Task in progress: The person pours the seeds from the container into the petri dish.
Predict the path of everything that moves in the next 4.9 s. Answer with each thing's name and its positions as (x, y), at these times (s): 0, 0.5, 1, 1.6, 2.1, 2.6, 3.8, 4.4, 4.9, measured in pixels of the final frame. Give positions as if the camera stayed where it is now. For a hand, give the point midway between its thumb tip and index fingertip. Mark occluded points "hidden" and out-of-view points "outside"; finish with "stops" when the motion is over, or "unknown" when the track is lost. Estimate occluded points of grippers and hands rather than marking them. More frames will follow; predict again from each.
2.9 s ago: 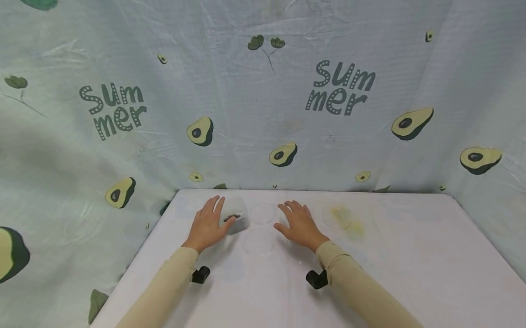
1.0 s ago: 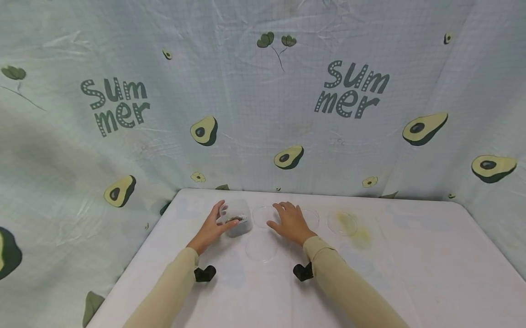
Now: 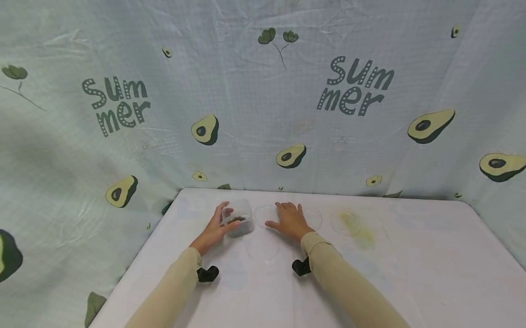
clear plastic seed container: (239, 218) (239, 218) (239, 218) (238, 218) (238, 216) (236, 212) (238, 206) (242, 205) (246, 205)
left hand: (230, 211) (230, 211) (230, 211) (231, 211) (230, 209) (230, 206) (234, 202) (239, 200) (244, 201)

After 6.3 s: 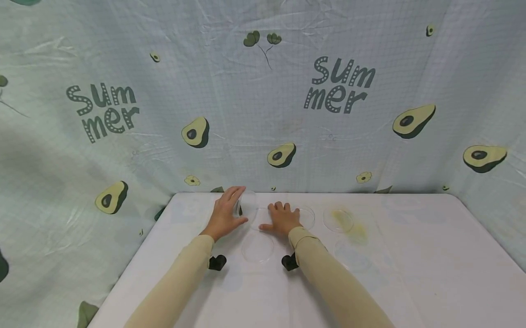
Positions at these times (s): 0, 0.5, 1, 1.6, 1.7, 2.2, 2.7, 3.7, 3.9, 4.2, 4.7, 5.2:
clear plastic seed container: (243, 205) (246, 204) (248, 203) (250, 203) stops
left hand: (243, 203) (246, 203) (249, 203) (251, 204) stops

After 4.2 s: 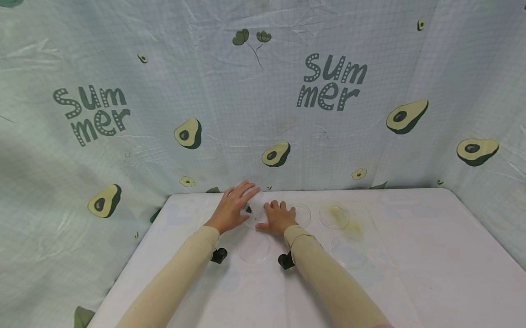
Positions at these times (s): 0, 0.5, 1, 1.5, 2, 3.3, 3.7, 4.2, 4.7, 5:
clear plastic seed container: (250, 202) (250, 202) (248, 203) (246, 202) (241, 201) (224, 203) (223, 207) (222, 209) (223, 213) (224, 214)
left hand: (252, 204) (251, 204) (249, 204) (246, 202) (239, 200) (221, 201) (218, 202) (215, 204) stops
right hand: (257, 217) (257, 217) (257, 218) (257, 217) (256, 216) (251, 223) (250, 228) (249, 236) (249, 242) (249, 245)

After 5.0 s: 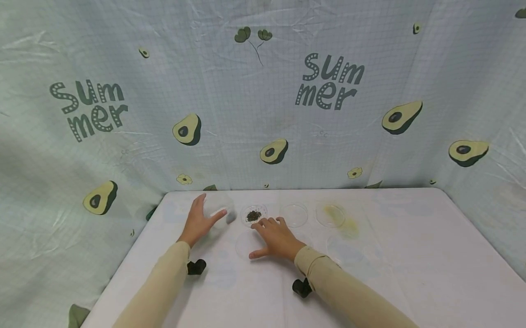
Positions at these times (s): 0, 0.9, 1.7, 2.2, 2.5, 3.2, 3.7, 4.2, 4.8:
clear petri dish lid: (251, 246) (250, 246) (253, 238) (255, 235) (256, 232) (256, 229) (256, 226) (254, 222) (253, 220)
right hand: (247, 242) (247, 246) (250, 236) (251, 231) (251, 230) (252, 228) (252, 226) (251, 223) (250, 222)

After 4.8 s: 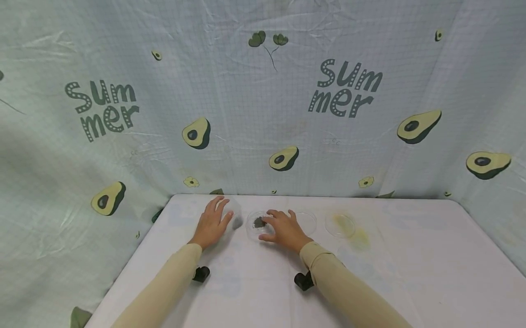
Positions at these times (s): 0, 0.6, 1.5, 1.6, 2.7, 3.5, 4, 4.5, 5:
right hand: (257, 229) (257, 226) (257, 223) (257, 223) (261, 220) (273, 219) (279, 219) (290, 220) (294, 221)

